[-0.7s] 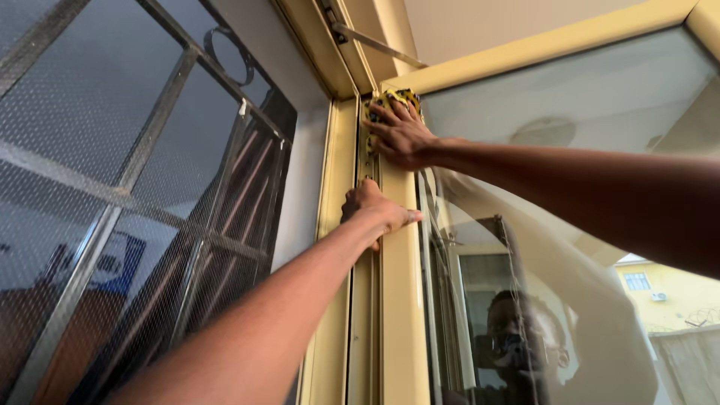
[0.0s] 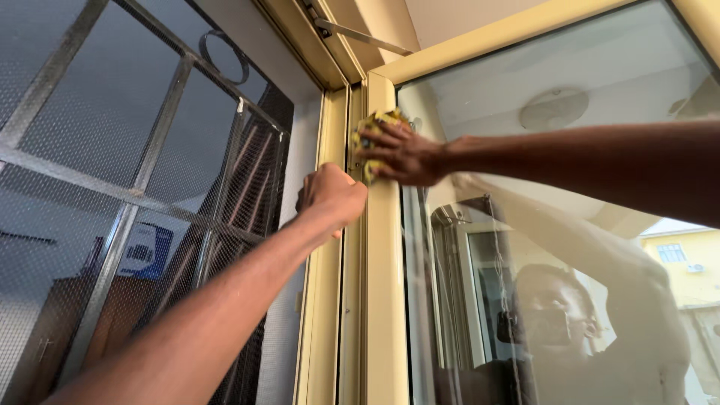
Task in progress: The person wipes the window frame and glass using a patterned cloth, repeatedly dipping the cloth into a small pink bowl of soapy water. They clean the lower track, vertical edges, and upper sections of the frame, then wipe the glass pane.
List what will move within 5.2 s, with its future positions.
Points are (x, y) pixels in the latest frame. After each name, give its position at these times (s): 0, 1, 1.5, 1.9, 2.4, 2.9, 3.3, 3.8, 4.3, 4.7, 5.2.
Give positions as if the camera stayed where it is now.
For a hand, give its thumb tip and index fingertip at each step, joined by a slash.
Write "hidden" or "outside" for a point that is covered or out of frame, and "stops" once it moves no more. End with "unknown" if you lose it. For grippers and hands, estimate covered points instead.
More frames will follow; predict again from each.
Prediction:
yellow and black patterned cloth: (380, 139) (553, 30) (620, 15) (462, 75) (419, 111) (428, 210) (424, 109) (440, 161) (604, 66) (672, 69) (705, 85)
left hand: (352, 193)/(354, 206) (382, 161)/(343, 150) (397, 171)/(370, 190) (404, 169)/(378, 185) (398, 159)/(382, 179) (397, 164)/(385, 185) (397, 167)/(378, 188) (404, 170)/(384, 194) (377, 159)/(357, 185) stops
right hand: (373, 175)/(356, 151) (534, 61)/(526, 21) (572, 44)/outside (440, 100)/(440, 61) (401, 137)/(396, 101) (422, 244)/(402, 198) (405, 140)/(402, 100) (427, 191)/(417, 150) (579, 105)/(574, 55) (632, 115)/(644, 55) (659, 142)/(668, 67)

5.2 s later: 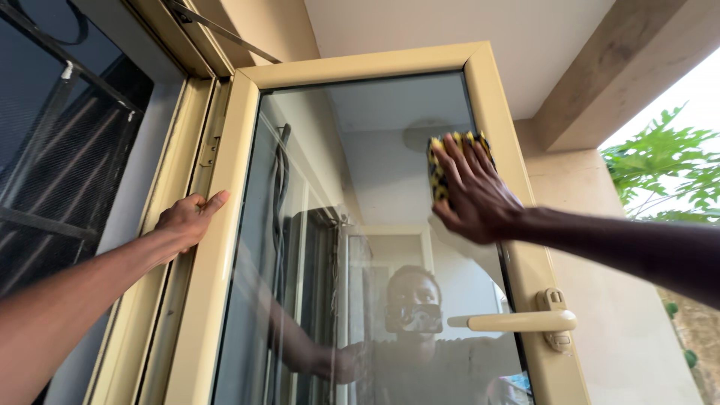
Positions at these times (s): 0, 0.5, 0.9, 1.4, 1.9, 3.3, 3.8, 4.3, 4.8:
yellow and black patterned cloth: (460, 165) (465, 201) (469, 175) (301, 203) (260, 258) (432, 223) (450, 227) stops
left hand: (228, 197)/(207, 215) (233, 201)/(213, 223) (244, 206)/(221, 226) (249, 202)/(228, 229) (250, 200)/(232, 226) (707, 341)/(619, 236) unknown
right hand: (434, 205)/(440, 147) (444, 242)/(440, 182) (438, 214)/(449, 153) (274, 242)/(282, 185) (232, 304)/(236, 242) (419, 276)/(400, 208) (428, 274)/(426, 219) (427, 279)/(431, 224) (436, 281)/(423, 221)

